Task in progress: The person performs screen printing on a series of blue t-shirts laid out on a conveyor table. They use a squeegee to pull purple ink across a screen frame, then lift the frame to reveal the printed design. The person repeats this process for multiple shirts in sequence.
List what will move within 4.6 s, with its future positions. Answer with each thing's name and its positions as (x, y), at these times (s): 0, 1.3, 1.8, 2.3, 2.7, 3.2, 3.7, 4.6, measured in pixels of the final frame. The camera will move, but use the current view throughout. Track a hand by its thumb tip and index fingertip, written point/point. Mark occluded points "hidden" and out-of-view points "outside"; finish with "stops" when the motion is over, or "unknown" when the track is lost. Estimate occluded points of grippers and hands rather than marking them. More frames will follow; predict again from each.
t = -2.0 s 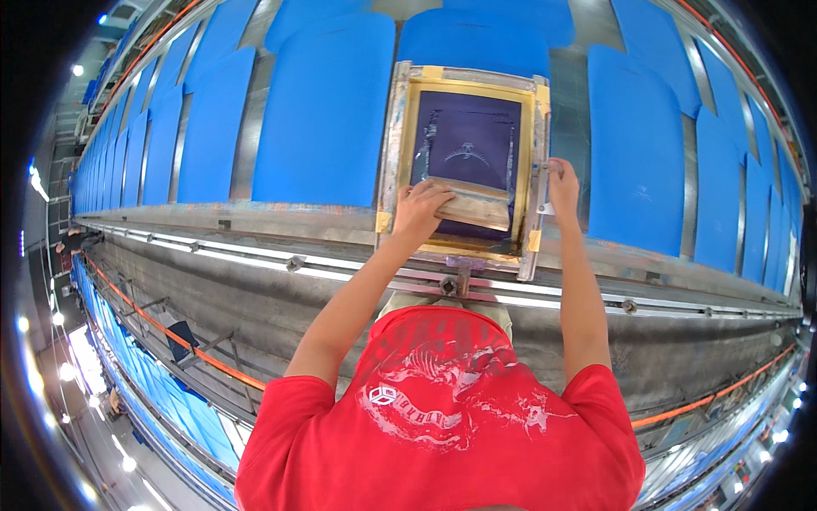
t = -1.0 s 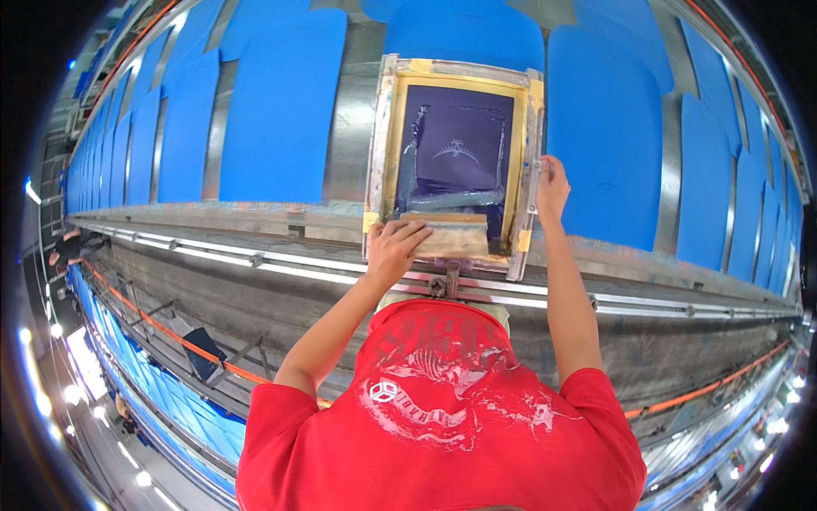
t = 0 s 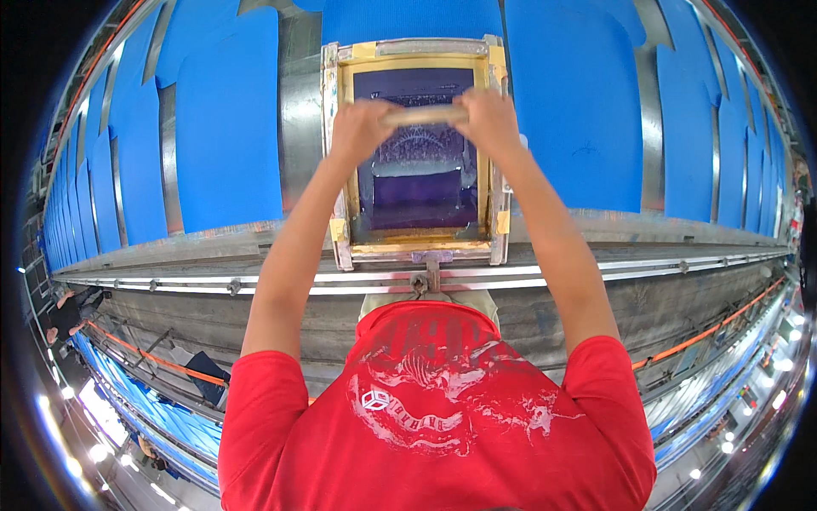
screen printing frame with purple mesh: (416, 153) (418, 141) (307, 148) (270, 156) (268, 165) stops
wooden squeegee: (423, 116) (423, 182) (326, 201) (268, 207) (269, 204) (274, 185) (271, 173) (277, 202)
left hand: (390, 127)/(401, 117) (387, 193)/(398, 176) (297, 223)/(301, 196) (242, 236)/(250, 211) (240, 223)/(250, 200) (248, 188)/(258, 174) (248, 179)/(258, 166) (254, 210)/(260, 196)
right hand: (459, 128)/(457, 108) (511, 129)/(509, 122) (405, 116)/(407, 111) (337, 139)/(338, 135) (324, 141)/(337, 130) (301, 189)/(290, 167) (300, 179)/(291, 157) (333, 149)/(348, 126)

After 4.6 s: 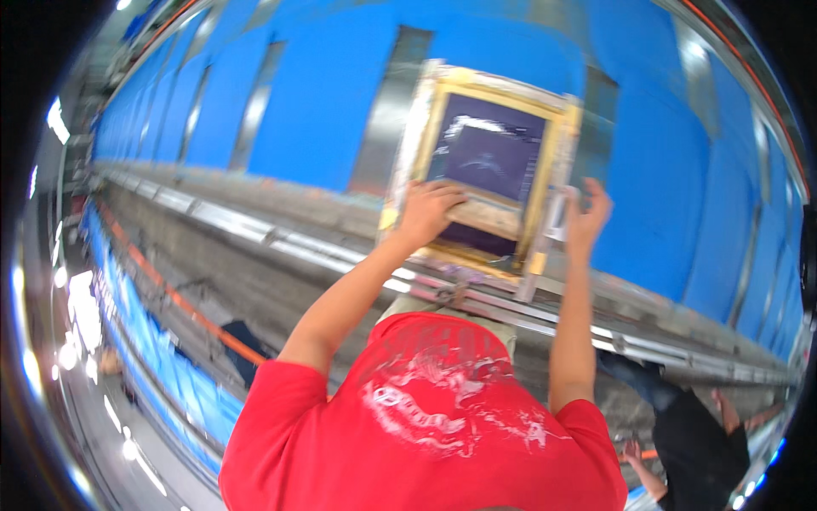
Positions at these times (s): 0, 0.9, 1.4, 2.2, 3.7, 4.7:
screen printing frame with purple mesh: (483, 176) (334, 146) (322, 148) (322, 148) (307, 132) (239, 143)
wooden squeegee: (480, 213) (320, 184) (324, 167) (342, 105) (311, 182) (231, 187)
left hand: (448, 209)/(462, 199) (299, 192)/(310, 176) (300, 173)/(313, 161) (322, 109)/(329, 103) (288, 190)/(295, 171) (214, 195)/(219, 183)
right hand: (556, 194)/(573, 182) (402, 140)/(407, 139) (368, 138)/(389, 125) (363, 120)/(364, 106) (370, 127)/(378, 126) (270, 135)/(274, 132)

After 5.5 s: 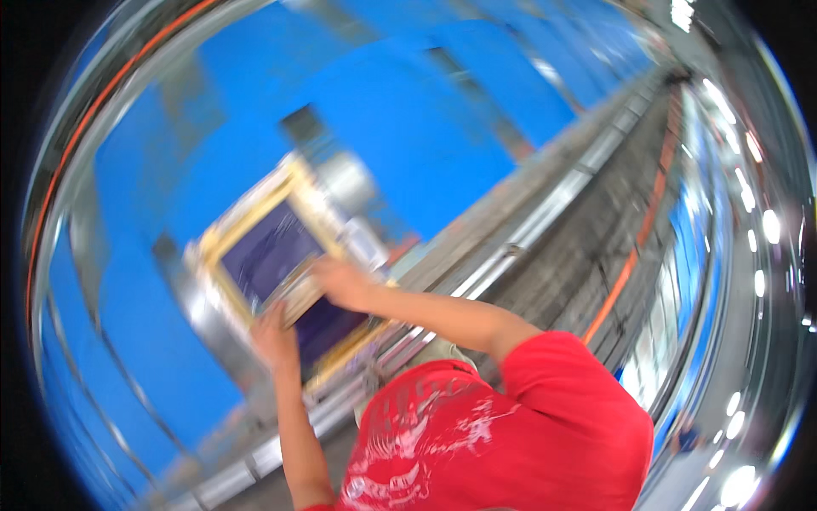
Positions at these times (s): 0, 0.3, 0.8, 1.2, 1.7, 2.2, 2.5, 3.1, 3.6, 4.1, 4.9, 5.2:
screen printing frame with purple mesh: (296, 275) (296, 275) (296, 275) (296, 275) (301, 271) (191, 359) (190, 365) (190, 366) (190, 366) (190, 366) (196, 361) (157, 392)
wooden squeegee: (296, 294) (274, 240) (289, 247) (332, 306) (333, 307) (232, 391) (226, 411) (174, 342) (165, 332) (175, 348) (215, 396) (192, 423)
left hand: (282, 315)/(283, 294) (260, 264)/(263, 249) (270, 270)/(272, 253) (313, 327)/(317, 308) (318, 336)/(316, 314) (227, 413)/(218, 394) (225, 431)/(217, 416) (167, 360)/(167, 348) (162, 351)/(161, 342) (169, 365)/(167, 355) (210, 410)/(203, 398) (194, 440)/(180, 427)
right hand: (325, 280)/(311, 270) (310, 233)/(299, 222) (319, 237)/(306, 225) (363, 297)/(346, 281) (361, 195)/(361, 195) (234, 303)/(237, 299) (221, 317)/(224, 313) (191, 339)/(178, 324) (187, 326)/(173, 317) (195, 340)/(181, 333) (222, 314)/(221, 305) (173, 352)/(174, 345)

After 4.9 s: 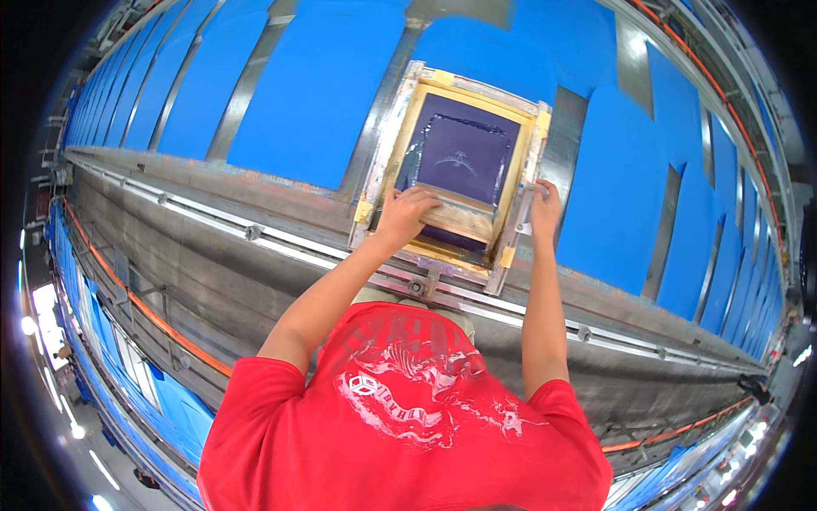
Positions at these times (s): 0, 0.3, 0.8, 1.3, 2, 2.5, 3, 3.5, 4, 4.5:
screen printing frame with purple mesh: (456, 176) (402, 145) (313, 133) (305, 135) (305, 135) (305, 135) (305, 135) (257, 117) (218, 124) (201, 123)
wooden squeegee: (452, 216) (399, 203) (291, 182) (310, 118) (321, 110) (325, 102) (304, 166) (241, 158) (190, 162) (204, 108)
left hand: (420, 216)/(438, 204) (360, 214)/(376, 191) (267, 194)/(278, 177) (290, 124)/(302, 118) (298, 113)/(310, 108) (300, 108)/(312, 102) (281, 168)/(292, 155) (224, 170)/(232, 148) (178, 175)/(182, 158) (193, 116)/(200, 108)
right hand: (538, 188)/(541, 182) (496, 155)/(496, 152) (382, 134)/(385, 132) (326, 117)/(343, 98) (343, 121)/(339, 105) (345, 118)/(342, 102) (378, 141)/(391, 133) (307, 105)/(311, 103) (244, 115)/(251, 115) (206, 111)/(219, 93)

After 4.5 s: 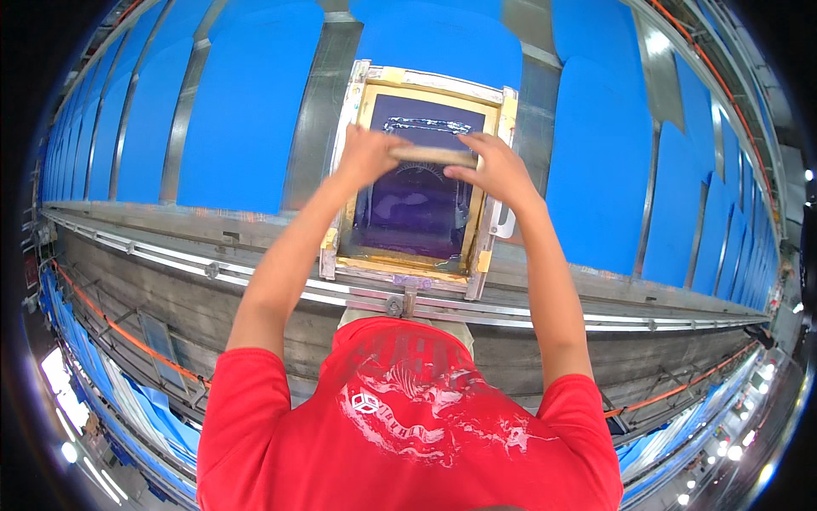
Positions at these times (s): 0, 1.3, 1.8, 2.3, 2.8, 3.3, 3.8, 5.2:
screen printing frame with purple mesh: (419, 179) (419, 179) (422, 176) (308, 152) (259, 157) (250, 163) (250, 163) (258, 162)
wooden squeegee: (430, 156) (432, 149) (420, 213) (314, 212) (243, 218) (244, 138) (245, 166) (246, 197)
left hand: (392, 160)/(407, 149) (402, 150)/(414, 142) (386, 221)/(403, 205) (283, 226)/(295, 201) (224, 231)/(228, 212) (226, 147)/(235, 136) (225, 169)/(233, 155) (228, 203)/(234, 189)
right hand: (458, 169)/(468, 140) (464, 170)/(464, 149) (510, 180)/(517, 174) (405, 143)/(406, 140) (316, 147)/(320, 144) (257, 140)/(270, 118) (268, 174)/(267, 156) (323, 144)/(334, 138)

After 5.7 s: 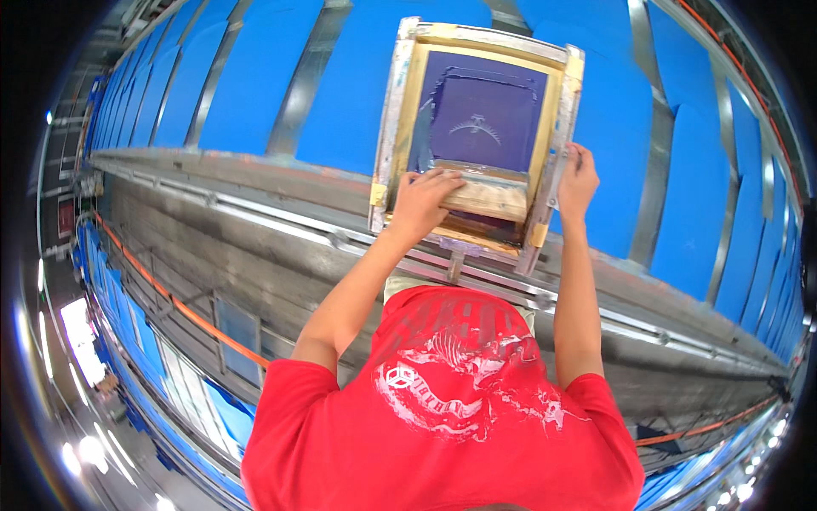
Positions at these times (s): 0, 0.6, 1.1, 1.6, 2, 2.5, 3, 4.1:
screen printing frame with purple mesh: (477, 141) (392, 137) (383, 129) (383, 129) (383, 129) (383, 129) (393, 134) (253, 121)
wooden squeegee: (481, 195) (371, 213) (406, 95) (402, 97) (385, 147) (381, 166) (379, 172) (241, 158)
left hand: (439, 202)/(458, 178) (340, 216)/(358, 198) (377, 105)/(390, 92) (375, 102)/(388, 90) (357, 145)/(374, 130) (352, 165)/(371, 153) (349, 179)/(365, 158) (227, 163)/(237, 149)
right hand: (572, 147)/(570, 145) (480, 134)/(481, 134) (427, 114)/(433, 96) (432, 118)/(429, 97) (421, 158)/(414, 134) (409, 184)/(407, 159) (488, 126)/(488, 128) (296, 110)/(312, 103)

